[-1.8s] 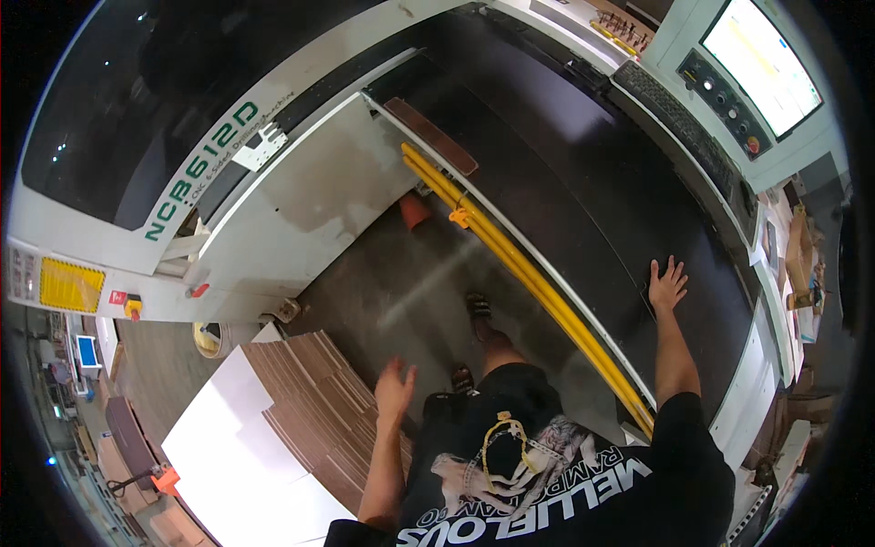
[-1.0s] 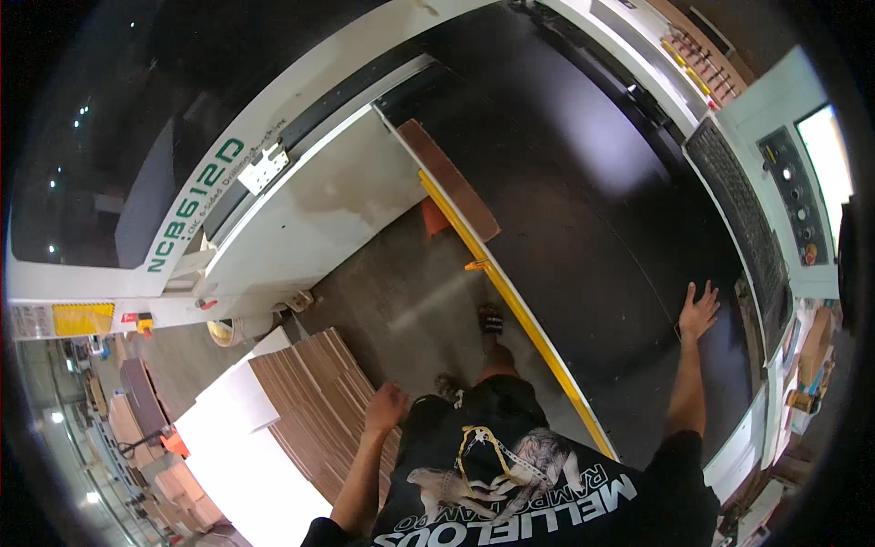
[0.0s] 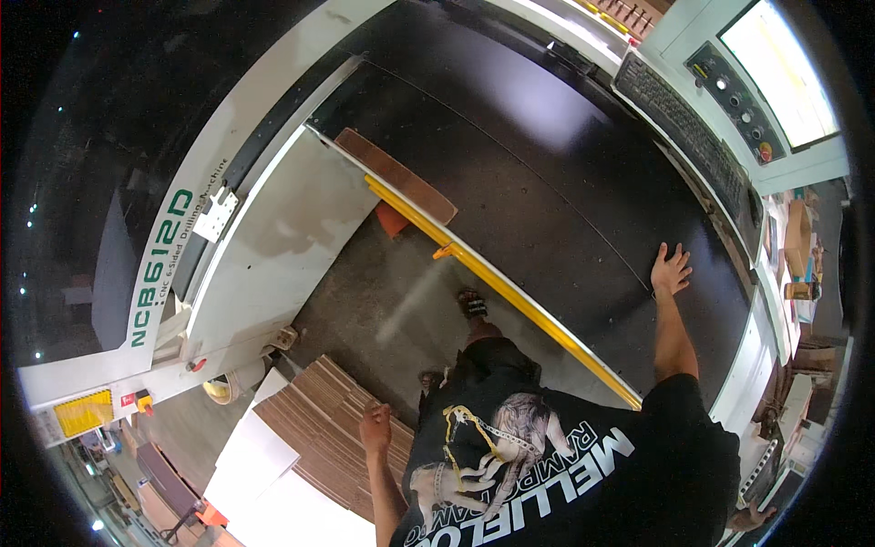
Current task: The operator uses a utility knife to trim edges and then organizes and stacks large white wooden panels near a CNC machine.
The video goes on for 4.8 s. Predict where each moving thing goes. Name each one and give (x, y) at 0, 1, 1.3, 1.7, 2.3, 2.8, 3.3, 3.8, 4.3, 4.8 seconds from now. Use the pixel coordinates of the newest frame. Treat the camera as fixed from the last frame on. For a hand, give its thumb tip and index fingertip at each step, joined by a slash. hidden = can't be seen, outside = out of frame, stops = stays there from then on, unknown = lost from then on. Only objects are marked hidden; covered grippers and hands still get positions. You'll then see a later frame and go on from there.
long plain white panel: (247, 462) (247, 462) (247, 462) (255, 461) (259, 464) (254, 458) (262, 442) (264, 421) (257, 442) (191, 428)
left hand: (385, 406)/(375, 402) (303, 461)/(287, 476) (297, 417)/(278, 432) (288, 406)/(279, 437) (308, 417)/(313, 440) (298, 429)/(314, 445) (322, 406)/(336, 401) (292, 410)/(296, 393) (292, 459)/(293, 437) (222, 534)/(205, 499)

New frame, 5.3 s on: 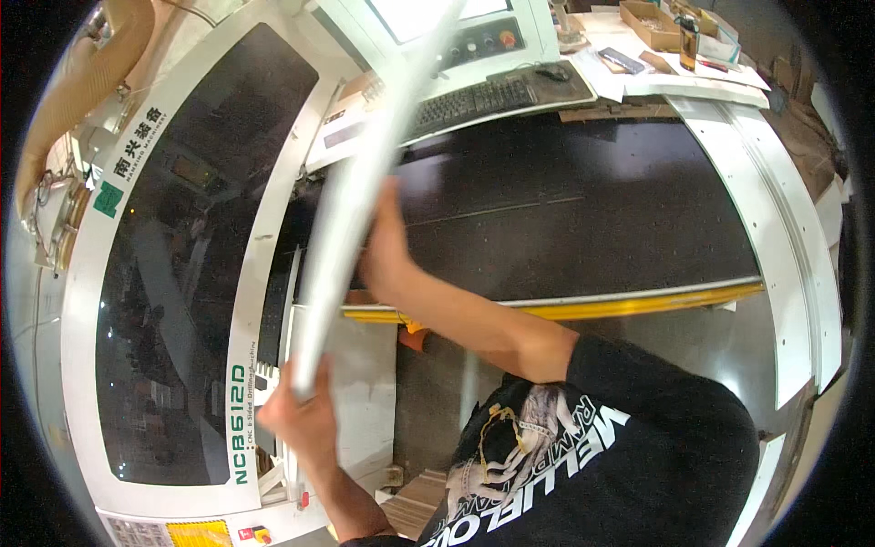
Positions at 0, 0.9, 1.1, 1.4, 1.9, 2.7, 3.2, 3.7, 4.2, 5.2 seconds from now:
long plain white panel: (358, 185) (431, 261) (420, 245) (424, 236) (432, 223) (407, 215) (409, 206) (414, 202) (400, 197) (388, 199)
left hand: (321, 371)/(304, 355) (397, 279)/(406, 259) (390, 258)/(398, 240) (371, 245)/(381, 230) (360, 240)/(361, 217) (341, 234)/(329, 210) (344, 227)/(331, 207) (329, 236)/(307, 232) (321, 250)/(299, 244) (318, 261)/(293, 261)
right hand: (384, 198)/(350, 200) (478, 220)/(461, 207) (466, 219)/(451, 210) (451, 223)/(437, 220) (460, 221)/(442, 230) (444, 218)/(444, 189) (447, 200)/(450, 174) (515, 174)/(537, 159) (481, 212)/(495, 174) (455, 235)/(464, 208)

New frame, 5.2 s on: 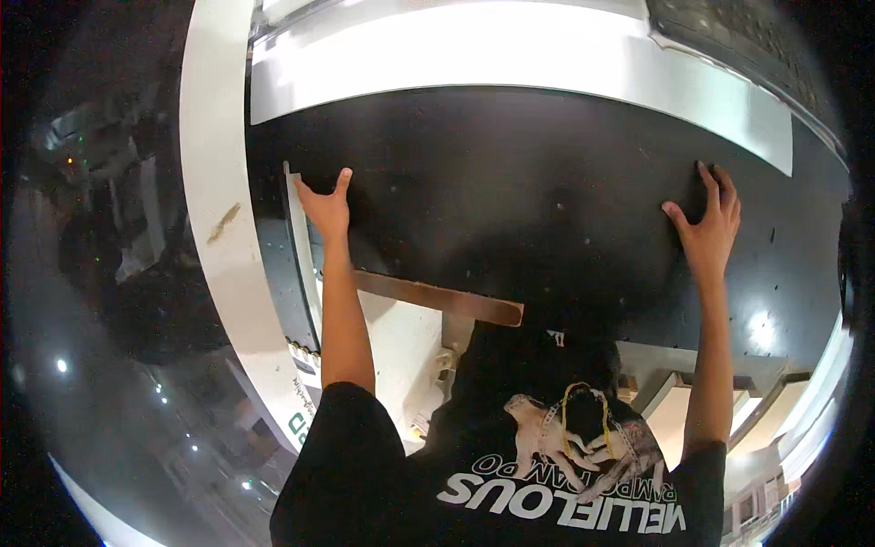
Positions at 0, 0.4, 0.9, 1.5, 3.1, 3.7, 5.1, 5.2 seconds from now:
long plain white panel: (513, 48) (516, 48) (526, 49) (502, 54) outside outside (564, 9) (564, 9)
left hand: (350, 171)/(294, 176) (349, 169)/(293, 169) (350, 169)/(290, 165) (333, 104)/(285, 110) (343, 66)/(305, 52) (354, 68)/(310, 55) (498, 150)/(460, 110) (521, 170)/(488, 126)
right hand: (676, 200)/(708, 165) (771, 152)/(789, 150) (739, 151)/(769, 126) (605, 100)/(607, 62) (556, 33)/(528, 5) (551, 53)/(530, 13) (593, 189)/(613, 147) (621, 221)/(649, 184)

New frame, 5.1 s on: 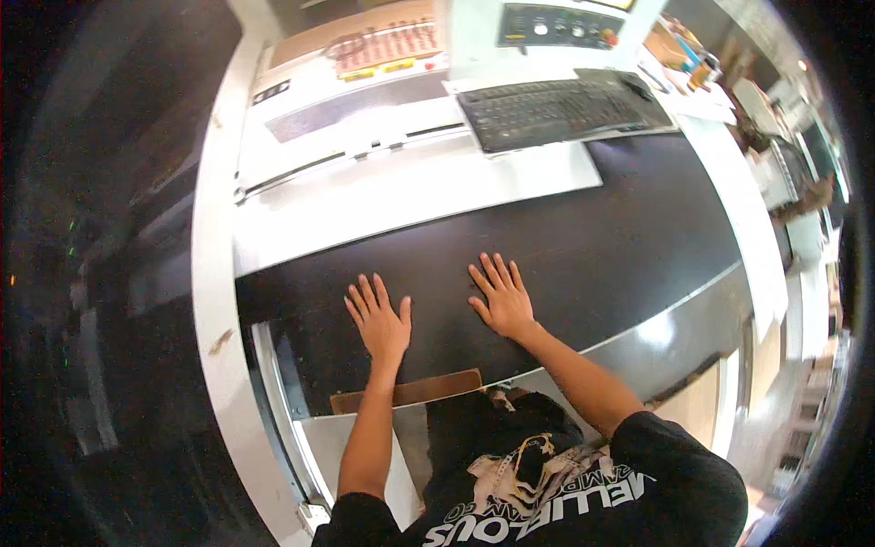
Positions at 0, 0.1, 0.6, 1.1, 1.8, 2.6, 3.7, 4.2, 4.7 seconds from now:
orange air blow gun: (483, 384) (483, 384) (483, 384) (483, 384) (466, 374) (524, 365) (546, 325) (537, 302) (432, 256)
left hand: (403, 298)/(372, 277) (423, 306)/(393, 283) (419, 304)/(391, 279) (451, 336)/(424, 311) (477, 367)/(460, 369) (529, 365)/(517, 357) (553, 340)/(537, 340) (539, 323)/(513, 329) (431, 271)/(410, 288)
right hand: (473, 298)/(475, 265) (501, 309)/(508, 276) (547, 307)/(564, 279) (581, 324)/(593, 296) unknown

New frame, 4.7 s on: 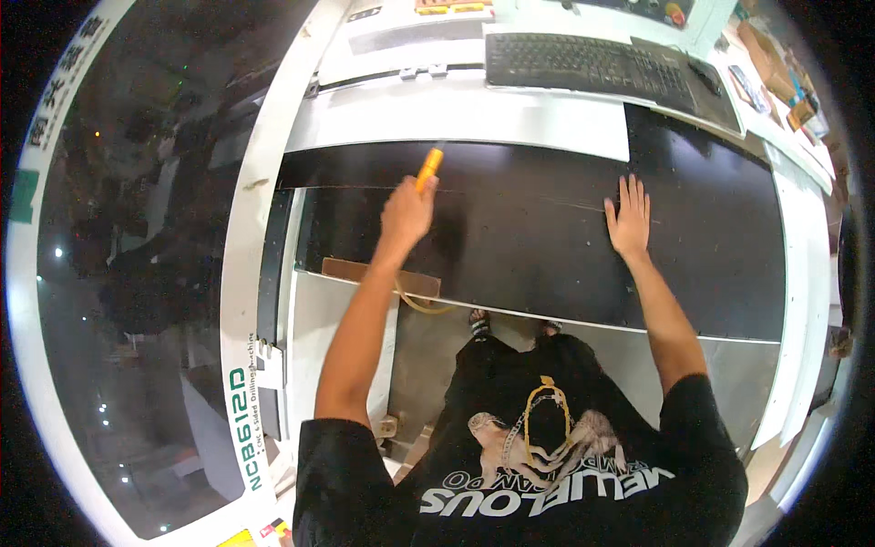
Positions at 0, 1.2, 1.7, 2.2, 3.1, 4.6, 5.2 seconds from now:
orange air blow gun: (429, 167) (408, 305) (407, 348) (463, 298) hidden hidden hidden
white panel with drilled holes: (793, 287) (793, 287) (793, 287) (793, 287) (793, 287) (806, 350) (800, 337)
left hand: (423, 178)/(410, 191) (414, 322)/(410, 323) (415, 337)/(411, 334) (481, 294)/(467, 291) (701, 373)/(696, 364) (791, 346)/(784, 348) (803, 318)/(789, 320)
right hand: (611, 201)/(627, 179) (636, 264)/(655, 253) (635, 267)/(653, 252) (674, 406)/(683, 402) (721, 466)/(712, 462) (759, 481)/(747, 482) (774, 441)/(767, 446)

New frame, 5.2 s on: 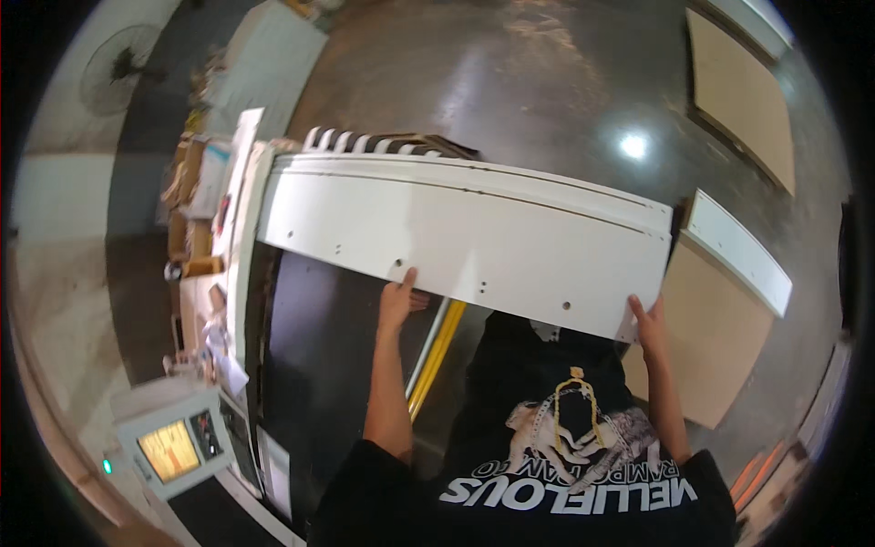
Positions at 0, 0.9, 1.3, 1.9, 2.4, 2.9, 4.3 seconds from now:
white panel with drilled holes: (458, 246) (455, 251) (457, 257) (451, 252) (455, 265) (438, 314) (494, 280)
pair of drilled white panels: (472, 178) (470, 185) (474, 195) (464, 198) (459, 208) (443, 283) (484, 257)
left hand: (414, 267)/(422, 287) (363, 203)/(329, 183) (298, 193)/(277, 202) (279, 208)/(275, 220) (252, 232)/(259, 237) (238, 322)/(245, 310) (268, 305)/(274, 296)
right hand: (636, 296)/(650, 288) (635, 297)/(635, 292) (706, 314)/(696, 316) (711, 298)/(699, 303) (723, 257)/(716, 261) (735, 222)/(725, 211) (707, 174)/(702, 157)

